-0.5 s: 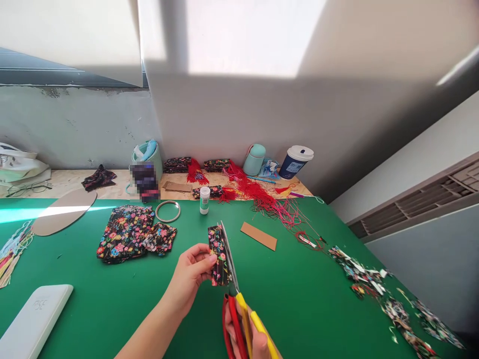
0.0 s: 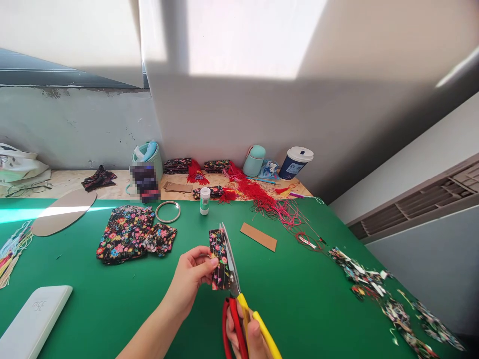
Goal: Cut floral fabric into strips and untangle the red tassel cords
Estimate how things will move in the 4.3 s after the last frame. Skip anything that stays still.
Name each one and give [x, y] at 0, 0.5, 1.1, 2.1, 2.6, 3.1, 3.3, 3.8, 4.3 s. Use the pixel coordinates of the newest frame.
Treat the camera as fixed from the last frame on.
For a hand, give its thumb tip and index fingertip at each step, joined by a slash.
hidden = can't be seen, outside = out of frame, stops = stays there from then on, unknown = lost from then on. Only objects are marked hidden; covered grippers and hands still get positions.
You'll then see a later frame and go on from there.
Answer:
floral fabric-covered cardboard strip: [219, 259] [214, 252] [206, 256] [229, 239] [216, 243] [212, 248] [214, 248] [219, 248] [220, 253]
scissors with red and yellow handles: hidden [247, 282] [269, 265] [281, 270] stops
left hand: [222, 258]/[218, 257] [218, 252]/[216, 244] [204, 244]/[221, 252] [214, 247]/[213, 252] [213, 246]/[211, 241] [212, 247]/[209, 244] [212, 246]/[211, 244] [217, 254]/[216, 245] [221, 258]/[218, 253]

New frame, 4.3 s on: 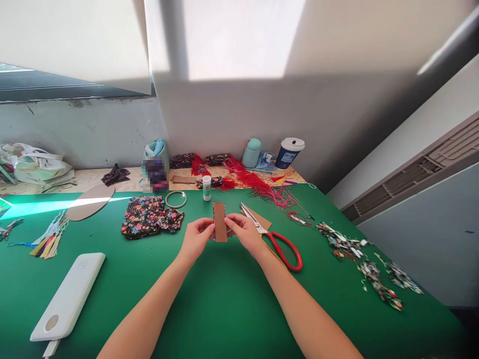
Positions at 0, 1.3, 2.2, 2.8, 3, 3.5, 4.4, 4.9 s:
left hand: [220, 224]/[218, 223] [220, 225]/[221, 223] [208, 222]/[215, 219] [207, 235]/[222, 214] [194, 230]/[192, 205] [197, 229]/[195, 203] [220, 235]/[224, 216] [212, 225]/[210, 213]
right hand: [223, 218]/[221, 222] [225, 221]/[227, 222] [232, 211]/[226, 216] [228, 217]/[226, 213] [228, 216]/[228, 213] [231, 214]/[230, 211] [225, 223]/[221, 219] [272, 253]/[277, 245]

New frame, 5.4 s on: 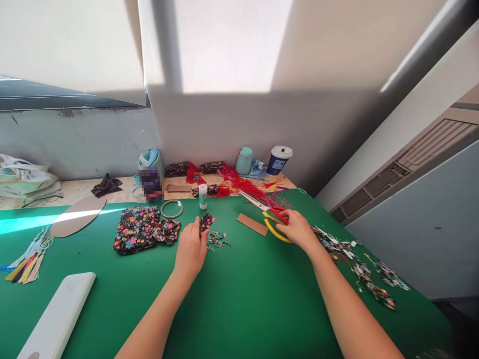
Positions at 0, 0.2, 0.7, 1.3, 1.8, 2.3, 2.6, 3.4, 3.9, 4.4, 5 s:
floral fabric-covered cardboard strip: [205, 223] [202, 223] [189, 215] [182, 213] [181, 212] [183, 215] [181, 215] [188, 216] stops
plain brown cardboard strip: [252, 224] [252, 224] [247, 220] [213, 240] [213, 215] [216, 263] [191, 228] [232, 230] [284, 257] [209, 244] [254, 248]
small bunch of floral fabric trimmings: [217, 239] [217, 239] [217, 239] [217, 244] [232, 254] [229, 268] [230, 262] [230, 262] [288, 282] [295, 261] [295, 261]
left hand: [206, 230]/[201, 216] [203, 228]/[198, 214] [192, 221]/[186, 208] [185, 217]/[178, 206] [184, 217]/[177, 206] [184, 217]/[179, 206] [184, 217]/[177, 206] [190, 221]/[184, 209] stops
right hand: [278, 225]/[278, 218] [272, 214]/[275, 211] [251, 227]/[247, 219] [225, 236]/[216, 239] [223, 216]/[219, 218] [227, 250]/[218, 260] [198, 229]/[191, 234] [241, 228]/[232, 240] [290, 254]/[283, 268] [207, 241]/[208, 240] [255, 244]/[255, 246]

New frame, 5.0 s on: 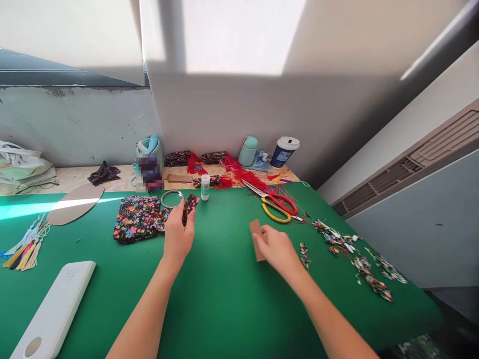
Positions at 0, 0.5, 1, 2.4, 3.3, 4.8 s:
floral fabric-covered cardboard strip: [189, 205] [191, 207] [192, 207] [201, 211] [219, 221] [222, 220]
plain brown cardboard strip: [257, 240] [262, 264] [225, 294] [268, 268] [321, 262] [321, 262]
left hand: [191, 211]/[185, 198] [194, 212]/[187, 199] [196, 212]/[189, 199] [202, 213]/[206, 212] [223, 225]/[222, 224] [216, 224]/[212, 218]
right hand: [257, 236]/[256, 238] [263, 257]/[262, 258] [224, 283]/[225, 292] [266, 259]/[272, 271] [222, 214]/[221, 212] [233, 209]/[232, 210]

